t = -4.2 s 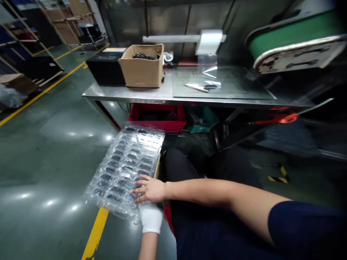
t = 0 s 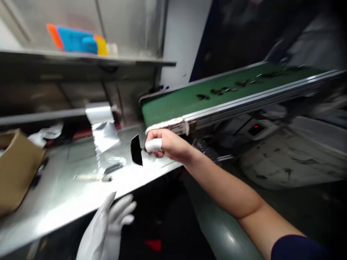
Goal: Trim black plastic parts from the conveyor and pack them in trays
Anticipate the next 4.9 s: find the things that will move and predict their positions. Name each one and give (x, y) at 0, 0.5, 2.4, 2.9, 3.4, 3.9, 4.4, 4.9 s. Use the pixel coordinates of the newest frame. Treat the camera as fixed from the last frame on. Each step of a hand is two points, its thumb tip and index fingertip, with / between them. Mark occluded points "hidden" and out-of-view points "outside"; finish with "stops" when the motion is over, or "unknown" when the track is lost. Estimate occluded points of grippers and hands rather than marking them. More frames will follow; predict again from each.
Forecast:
glossy black plastic part: (137, 150) (111, 243) hidden hidden outside (132, 210) (118, 225) (107, 232)
slim utility knife: (93, 178) (93, 178) hidden (92, 176) (70, 216) (148, 204) (141, 209) (133, 217)
left hand: (110, 208)/(116, 188) (105, 249)/(117, 228) unknown
right hand: (149, 143)/(151, 142) (119, 231)/(125, 227) outside (92, 165)/(90, 164) (85, 219)/(70, 214) (156, 207)/(139, 199) (147, 215)/(132, 205) (140, 219)/(125, 211)

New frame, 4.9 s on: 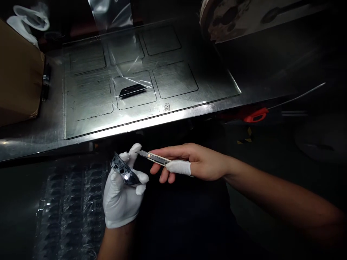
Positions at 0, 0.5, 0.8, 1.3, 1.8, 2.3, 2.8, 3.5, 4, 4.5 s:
glossy black plastic part: (125, 170) (142, 175) (144, 178) (142, 175) (149, 169) (155, 169) (159, 171) (159, 178) (138, 169) (137, 167)
slim utility knife: (158, 160) (159, 166) (158, 167) (157, 167) (163, 171) (167, 150) (165, 152) (188, 131) (158, 163) (156, 163)
left hand: (113, 172)/(127, 154) (133, 180)/(144, 158) (133, 184)/(150, 158) (130, 177)/(150, 157) (140, 169)/(152, 156) (149, 168)/(158, 156) (156, 170)/(164, 160) (154, 169)/(167, 176) (131, 170)/(137, 157) (132, 165)/(136, 155)
right hand: (169, 167)/(147, 152) (165, 196)/(161, 175) (164, 203)/(160, 172) (166, 188)/(165, 171) (164, 188)/(171, 171) (182, 148)/(163, 141) (179, 151)/(160, 143) (176, 150)/(171, 157) (176, 160)/(170, 161) (176, 159)/(171, 162)

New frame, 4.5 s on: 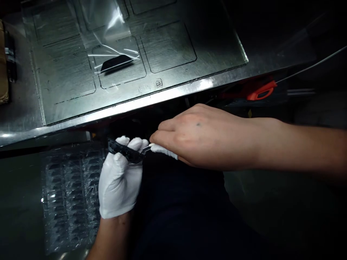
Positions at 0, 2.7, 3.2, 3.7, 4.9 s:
slim utility knife: (149, 147) hidden (214, 45) stops
orange air blow gun: (261, 91) hidden hidden (291, 88) (279, 80)

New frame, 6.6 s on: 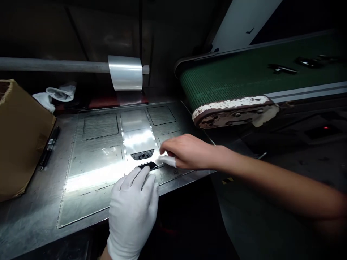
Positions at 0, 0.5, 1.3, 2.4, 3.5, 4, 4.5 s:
glossy black plastic part: (149, 166) (149, 168) (144, 167) (147, 249) hidden hidden hidden
slim utility knife: hidden (198, 149) (143, 157) (196, 139) stops
left hand: (154, 186)/(155, 175) (136, 184)/(136, 174) (134, 165)/(133, 160) (150, 235)/(152, 231) unknown
right hand: (171, 157)/(166, 156) (210, 151)/(204, 149) (157, 156)/(139, 156) (185, 233)/(169, 219) unknown

